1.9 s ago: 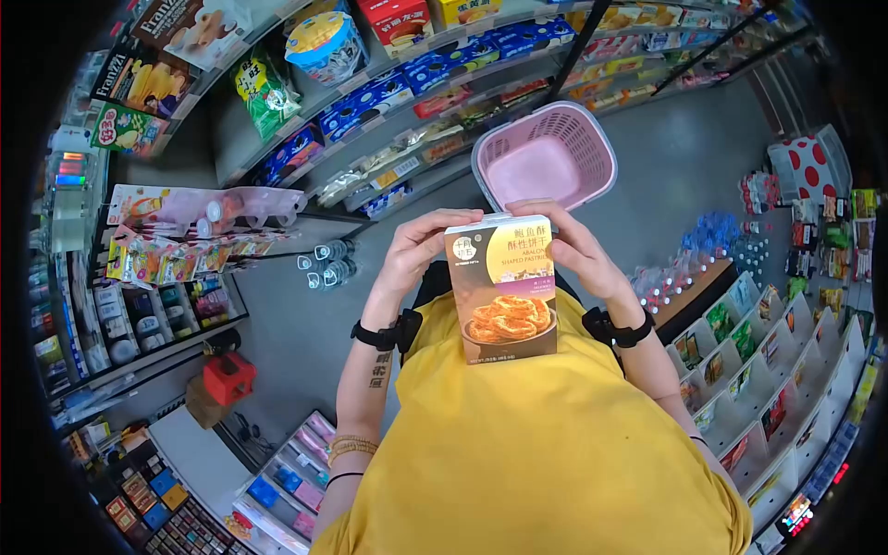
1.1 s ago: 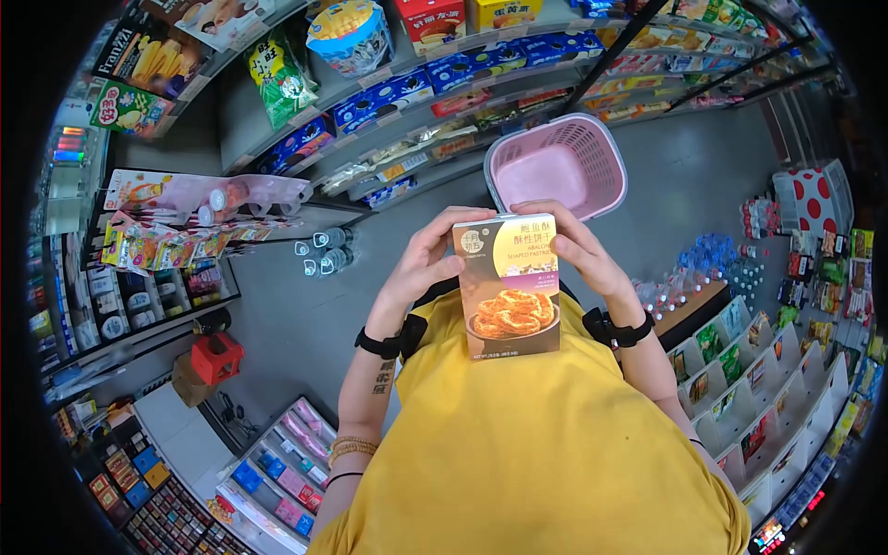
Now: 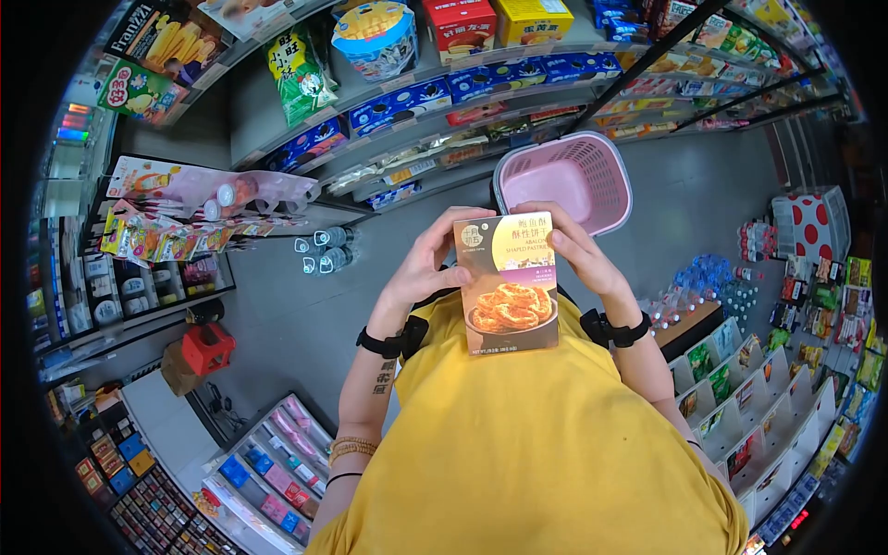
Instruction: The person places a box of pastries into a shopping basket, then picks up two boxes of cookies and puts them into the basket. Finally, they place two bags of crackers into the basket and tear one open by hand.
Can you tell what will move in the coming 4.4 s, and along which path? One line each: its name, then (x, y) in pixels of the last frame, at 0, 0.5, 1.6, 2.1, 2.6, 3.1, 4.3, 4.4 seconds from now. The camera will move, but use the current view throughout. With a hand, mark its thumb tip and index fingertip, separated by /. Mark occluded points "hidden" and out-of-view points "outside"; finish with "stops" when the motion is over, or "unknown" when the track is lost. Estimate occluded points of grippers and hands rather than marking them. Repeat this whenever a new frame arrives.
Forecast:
left hand: (474, 278)/(487, 214) (478, 291)/(491, 219) (479, 261)/(483, 222) (475, 249)/(484, 221) (468, 242)/(480, 218) (463, 239)/(478, 216) (490, 309)/(458, 216) (497, 320)/(446, 209)

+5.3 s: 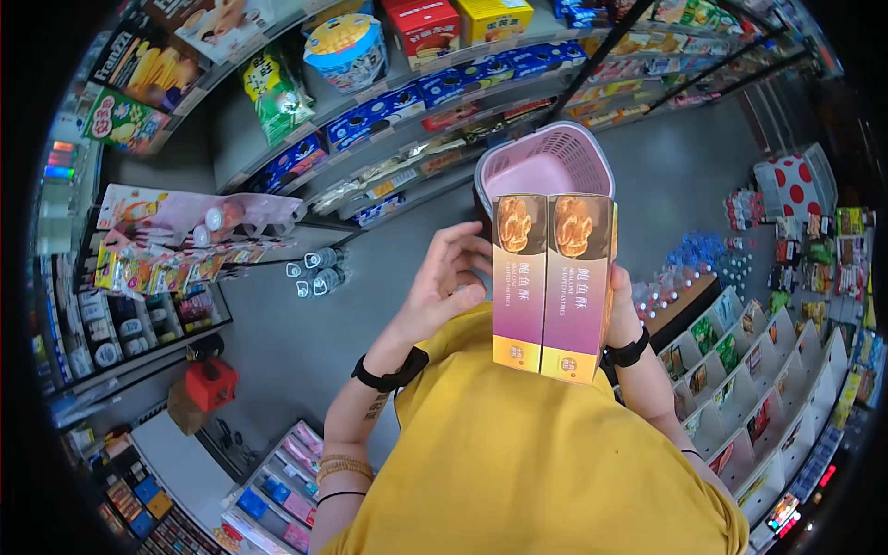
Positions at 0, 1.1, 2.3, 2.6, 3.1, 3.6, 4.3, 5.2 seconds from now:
pair of brown and yellow pastry boxes: (551, 284) (485, 227) outside outside outside outside outside outside
left hand: (484, 291)/(475, 223) (491, 279)/(430, 197) (382, 252)/(393, 211) unknown
right hand: (614, 275)/(561, 256) (519, 282)/(503, 156) unknown

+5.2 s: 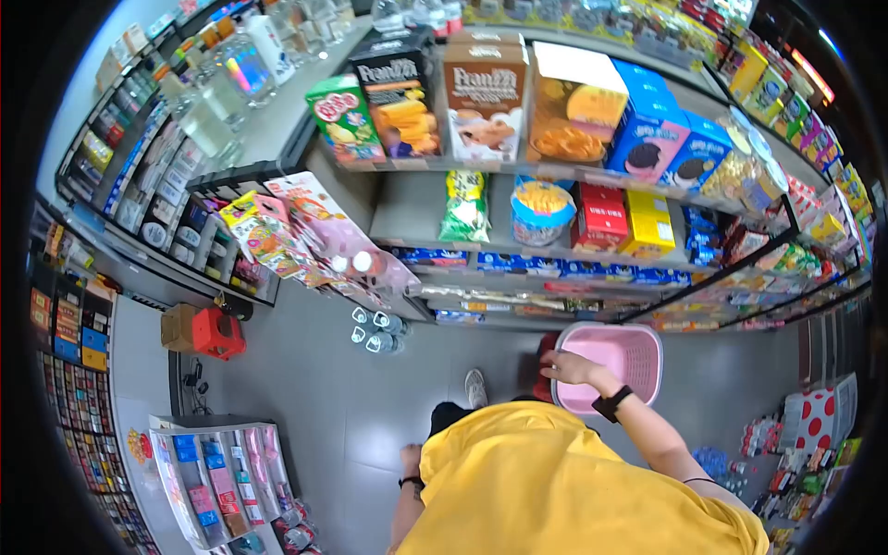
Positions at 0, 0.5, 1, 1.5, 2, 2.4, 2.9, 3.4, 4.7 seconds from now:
left hand: (421, 444)/(419, 450) (424, 406)/(422, 403) (451, 422)/(454, 415) (452, 480)/(450, 473) (449, 497)/(446, 491) (445, 521)/(447, 518) (440, 512)/(440, 511) (440, 523)/(438, 522) (445, 502)/(445, 503)
right hand: (541, 381)/(544, 367) (591, 432)/(594, 428) (604, 429)/(604, 424) (610, 430)/(610, 428) (591, 464)/(591, 463) (594, 507)/(594, 506) (578, 493)/(579, 489) (580, 504)/(581, 501) (590, 494)/(590, 492)

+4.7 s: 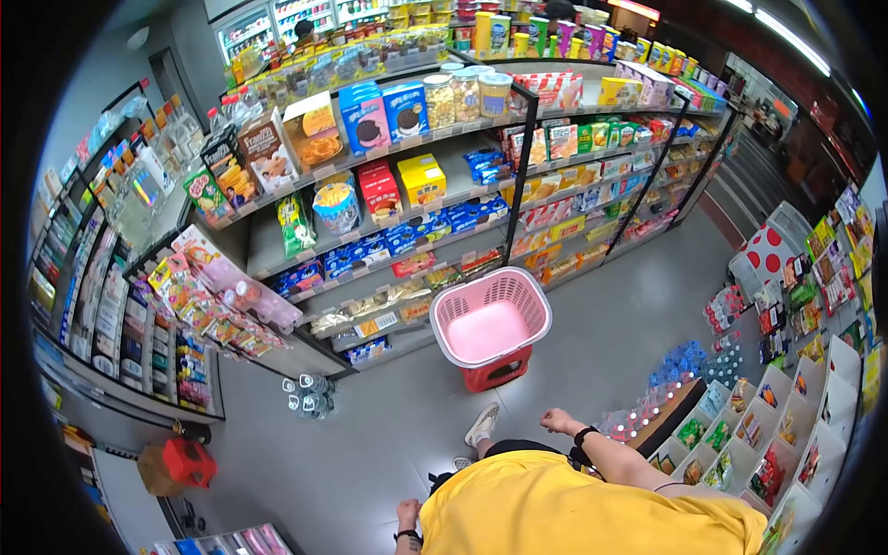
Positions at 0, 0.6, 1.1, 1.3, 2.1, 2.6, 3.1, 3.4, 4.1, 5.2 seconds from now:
pair of long blue Oreo boxes: (298, 279) (298, 279) (298, 279) (298, 279) (298, 279) (298, 279) (298, 279) (298, 279) (304, 286) (331, 284)
left hand: (416, 499)/(418, 501) (411, 448)/(410, 454) (659, 415)/(664, 408) (654, 415)/(647, 413) (569, 279)/(565, 283) (404, 309)/(402, 305) (304, 283)/(300, 263) (301, 286)/(299, 275) (300, 290)/(298, 290) (332, 305)/(333, 274)
right hand: (540, 423)/(541, 423) (521, 377)/(522, 375) (474, 399)/(467, 392) (490, 422)/(482, 415) (464, 387)/(452, 386) (434, 359)/(425, 358) (487, 352)/(490, 347) (492, 369)/(496, 364) (495, 389)/(500, 387) (485, 356)/(487, 350)

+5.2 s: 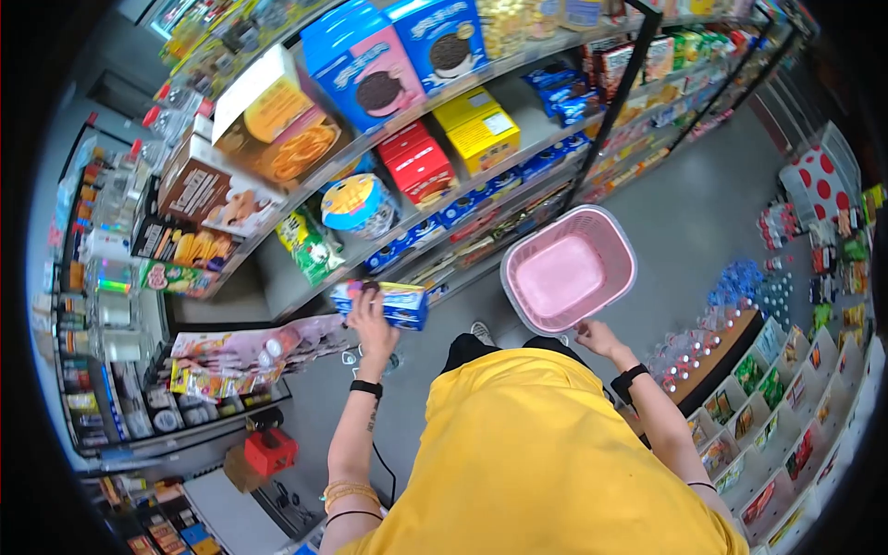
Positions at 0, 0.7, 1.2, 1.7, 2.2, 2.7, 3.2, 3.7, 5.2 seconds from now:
pair of long blue Oreo boxes: (382, 304) (473, 305) (495, 301) (499, 306) (497, 309) (490, 311) (489, 300) (493, 304) (517, 313)
left hand: (389, 323)/(381, 293) (479, 329)/(479, 271) (423, 321)/(384, 281) (462, 328)/(434, 294) (467, 335)/(430, 301) (478, 357)/(426, 310) (453, 329)/(419, 296) (435, 300)/(437, 291) (464, 336)/(450, 304)
right hand: (578, 339)/(578, 327) (506, 305)/(523, 257) (539, 284)/(542, 246) (555, 287)/(543, 264) (557, 295)/(540, 267) (556, 308)/(536, 274) (558, 303)/(542, 268) (549, 307)/(543, 286) (567, 318)/(561, 284)

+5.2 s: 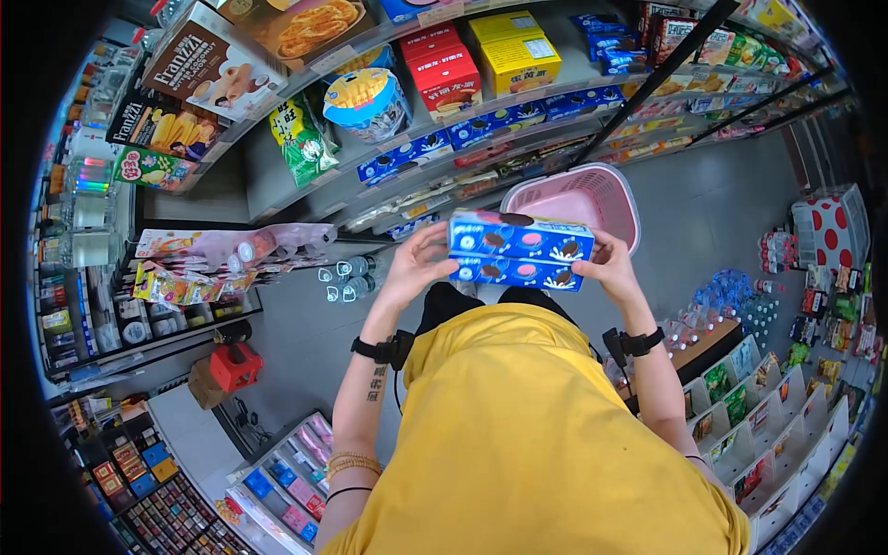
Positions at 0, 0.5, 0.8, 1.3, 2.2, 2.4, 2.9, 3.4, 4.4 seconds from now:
pair of long blue Oreo boxes: (519, 251) (567, 227) (552, 219) (544, 227) (539, 226) stops
left hand: (456, 265)/(447, 226) (373, 324)/(383, 344) (382, 387)/(381, 405) (396, 410)/(391, 426) (397, 416)/(391, 430) (401, 416)/(395, 430) (409, 416)/(401, 429) (406, 392)/(402, 405) (392, 184)/(376, 156)
right hand: (573, 268)/(572, 231) (580, 237)/(585, 241) (561, 232)/(564, 236) (551, 241)/(554, 243) (546, 245)/(547, 249) (542, 247)/(541, 253) (538, 246)/(537, 247) (544, 252)/(544, 247) (590, 342)/(589, 340)

